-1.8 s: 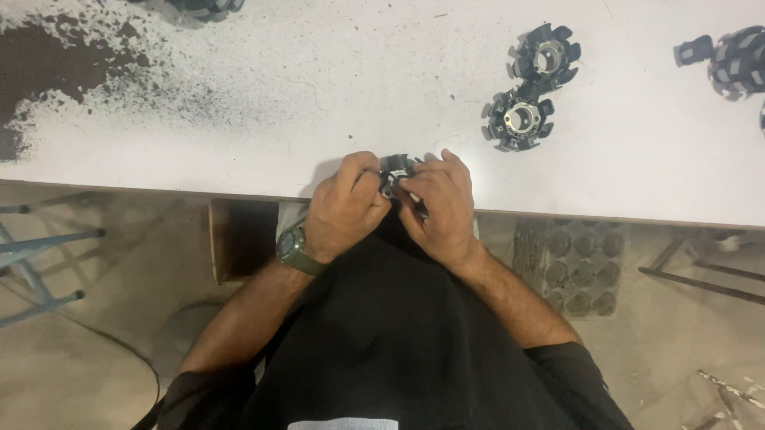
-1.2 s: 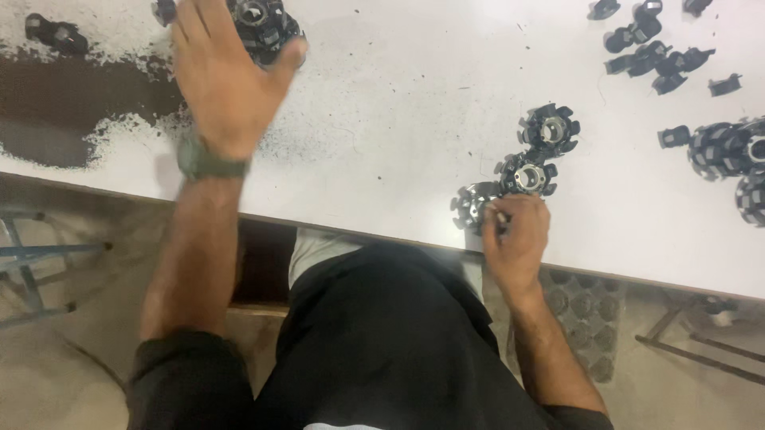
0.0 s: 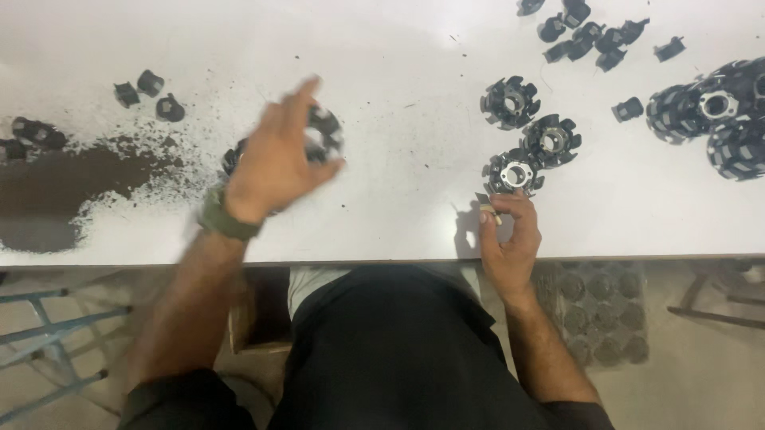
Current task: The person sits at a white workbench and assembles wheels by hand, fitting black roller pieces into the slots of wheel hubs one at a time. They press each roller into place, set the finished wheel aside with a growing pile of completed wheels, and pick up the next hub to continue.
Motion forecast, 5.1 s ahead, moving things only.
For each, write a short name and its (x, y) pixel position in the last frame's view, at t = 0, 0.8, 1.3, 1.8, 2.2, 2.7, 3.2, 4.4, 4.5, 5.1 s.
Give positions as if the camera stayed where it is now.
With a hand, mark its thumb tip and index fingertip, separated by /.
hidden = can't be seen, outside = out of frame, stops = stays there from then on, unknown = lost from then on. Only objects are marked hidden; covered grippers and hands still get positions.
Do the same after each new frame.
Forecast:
black slotted wheel hub: (313, 135) (397, 234) (390, 236) (393, 234) (393, 235) (386, 238) (390, 239) (398, 242) (398, 241) (454, 104)
black slotted wheel hub: (237, 160) (237, 160) (237, 160) (237, 160) (237, 160) (237, 160) (237, 160) (237, 160) (237, 160) (254, 161)
small blade tool: (489, 209) (424, 232) (420, 247) (417, 245) (416, 245) (423, 243) (420, 239) (412, 258) (411, 257) (427, 192)
left hand: (341, 168)/(318, 89) (395, 239)/(393, 225) (392, 236)/(390, 225) (397, 234)/(393, 228) (394, 236)/(389, 233) (377, 231)/(366, 206) (379, 231)/(378, 221) (379, 245)/(379, 227) (379, 245)/(378, 230) (289, 161)/(218, 118)
right hand: (486, 213)/(494, 204) (418, 232)/(422, 219) (412, 247)/(413, 234) (411, 243)/(413, 232) (410, 245)/(411, 235) (417, 243)/(423, 234) (413, 236)/(418, 228) (402, 252)/(404, 243) (401, 254)/(402, 243) (430, 198)/(437, 189)

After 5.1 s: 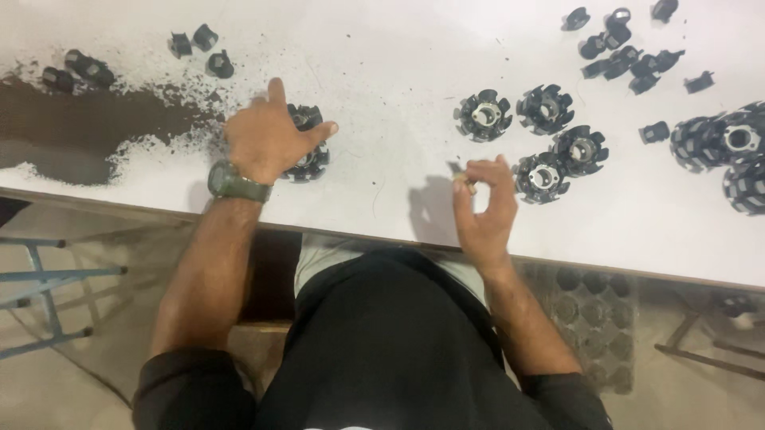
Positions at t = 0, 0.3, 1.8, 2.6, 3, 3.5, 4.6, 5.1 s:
black slotted wheel hub: (296, 127) (380, 162) (430, 212) (423, 215) (427, 213) (424, 212) (427, 216) (428, 219)
small blade tool: (461, 177) (476, 206) (447, 196) (447, 226) (449, 221) (439, 216) (454, 215) (455, 216)
left hand: (329, 132)/(269, 80) (398, 197)/(371, 132) (430, 227)/(435, 206) (426, 220)/(425, 211) (427, 214)/(423, 209) (421, 214)/(419, 209) (424, 213)/(421, 193) (419, 210)/(423, 198)
right hand: (464, 183)/(473, 174) (472, 210)/(482, 202) (449, 204)/(455, 194) (441, 226)/(446, 213) (443, 223)/(447, 210) (442, 221)/(443, 210) (447, 215)/(452, 207) (448, 216)/(453, 206)

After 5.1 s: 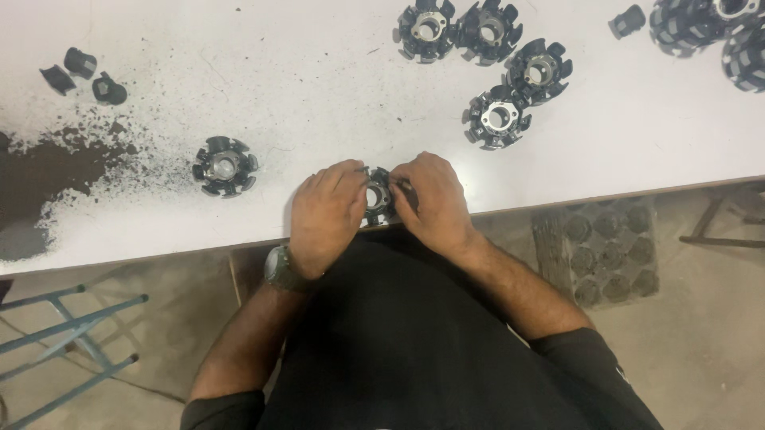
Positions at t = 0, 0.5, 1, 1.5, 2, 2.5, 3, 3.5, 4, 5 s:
black slotted wheel hub: (377, 196) (375, 199) (377, 197) (388, 195) (426, 115) (437, 84) stops
black slotted wheel hub: (225, 166) (225, 166) (225, 166) (225, 166) (224, 160) (367, 206) (354, 205) (362, 202) (358, 199) (356, 200)
small blade tool: (402, 186) (402, 185) (395, 204) (397, 210) (442, 128) (394, 196) (386, 203) (386, 210) (380, 208) (380, 204)
left hand: (364, 189)/(364, 175) (362, 190)/(364, 178) (361, 198)/(361, 184) (372, 212)/(367, 195) (269, 162)/(186, 138) (375, 236)/(352, 201) (330, 245)/(322, 225) (357, 205)/(351, 188) (359, 207)/(355, 200) (350, 199)/(340, 198)
right hand: (396, 187)/(395, 177) (392, 187)/(393, 176) (386, 203)/(385, 191) (387, 203)/(384, 195) (430, 125)/(431, 117) (392, 199)/(394, 187) (379, 202)/(383, 195) (383, 209)/(382, 197) (377, 208)/(372, 197) (377, 206)/(374, 197)

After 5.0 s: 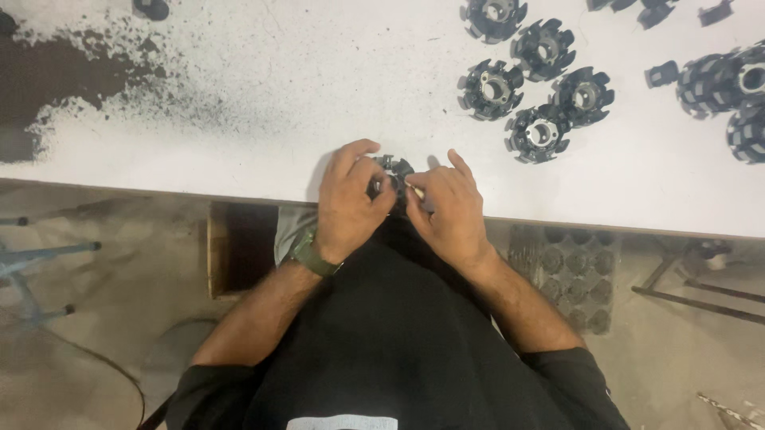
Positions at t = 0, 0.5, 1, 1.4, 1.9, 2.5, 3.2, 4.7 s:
black slotted wheel hub: (388, 183) (391, 185) (390, 188) (395, 190) (395, 187) (395, 189) (477, 101) (477, 101)
small blade tool: (416, 190) (419, 183) (419, 186) (419, 202) (415, 201) (412, 205) (466, 173) (439, 147)
left hand: (387, 180)/(378, 176) (384, 181)/(379, 171) (375, 184)/(380, 172) (380, 180)/(380, 170) (375, 189)/(379, 173) (376, 192)/(378, 180) (334, 141)/(310, 102) (257, 129)/(185, 28)
right hand: (411, 192)/(414, 182) (416, 190)/(417, 176) (415, 183)/(416, 171) (407, 200)/(409, 187) (404, 199)/(408, 186) (401, 201)/(404, 189) (462, 173)/(467, 163) (439, 153)/(442, 143)

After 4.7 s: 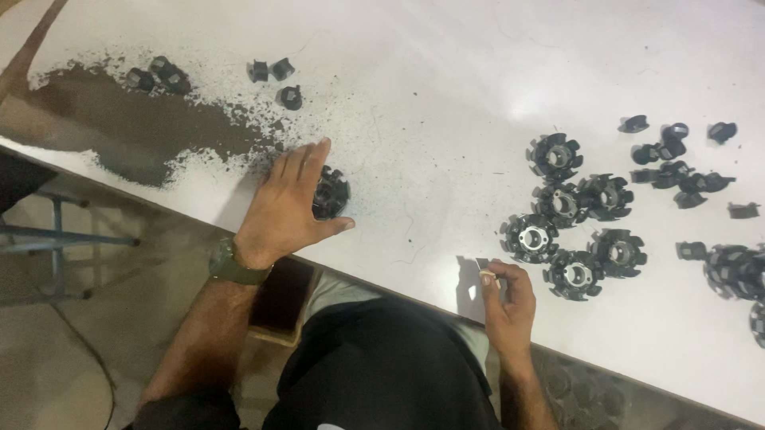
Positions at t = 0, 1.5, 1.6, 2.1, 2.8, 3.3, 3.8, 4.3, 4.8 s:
black slotted wheel hub: (324, 192) (438, 284) (437, 285) (435, 285) (437, 282) (435, 284) (433, 287) stops
small blade tool: (486, 271) (463, 304) (462, 306) (461, 300) (461, 300) (470, 299) (466, 295) (463, 300) (452, 310)
left hand: (342, 222)/(319, 143) (440, 288)/(443, 274) (439, 288)/(442, 275) (441, 291)/(442, 282) (438, 284)/(436, 279) (427, 284)/(424, 272) (433, 280)/(436, 266) (435, 282)/(441, 271) (425, 290)/(430, 278)
right hand: (485, 277)/(490, 268) (455, 302)/(468, 292) (454, 303)/(466, 294) (455, 300)/(462, 288) (454, 297)/(460, 289) (462, 294)/(470, 288) (458, 294)/(465, 288) (454, 300)/(463, 291) (444, 307)/(451, 296)

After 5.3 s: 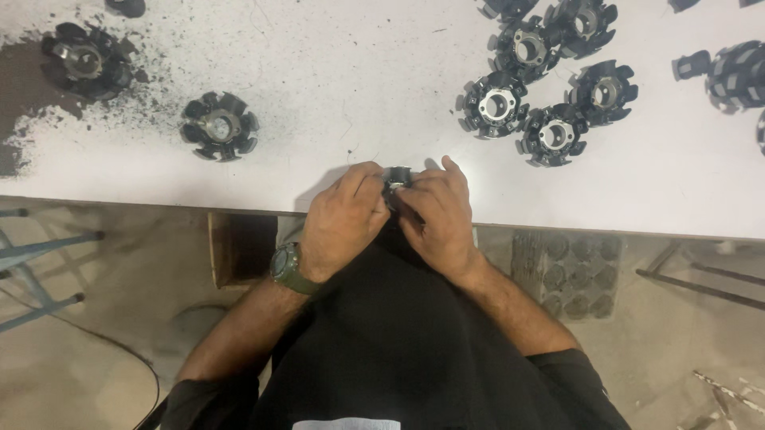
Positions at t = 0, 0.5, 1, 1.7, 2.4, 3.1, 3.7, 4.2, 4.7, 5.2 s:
black slotted wheel hub: (397, 191) (421, 80) stops
black slotted wheel hub: (219, 125) (240, 123) (392, 193) (383, 192) (387, 189) (383, 190) (382, 193) (392, 197) stops
small blade tool: (409, 210) (445, 161) (432, 202) (412, 208) (414, 205) (418, 193) (419, 195) (416, 212) stops
left hand: (378, 197)/(380, 181) (280, 142)/(208, 71) (397, 210)/(393, 182) (385, 204)/(383, 194) (385, 191)/(380, 187) (382, 183)/(374, 172) (367, 185)/(371, 174) (377, 187)/(378, 177) (377, 193)/(375, 185) (375, 193)/(373, 186)
right hand: (402, 205)/(401, 194) (444, 166)/(451, 157) (424, 201)/(432, 189) (405, 209)/(408, 194) (406, 204)/(407, 194) (411, 194)/(415, 181) (408, 197)/(413, 185) (404, 210)/(409, 198) (405, 207)/(410, 199) (403, 206)/(406, 195)

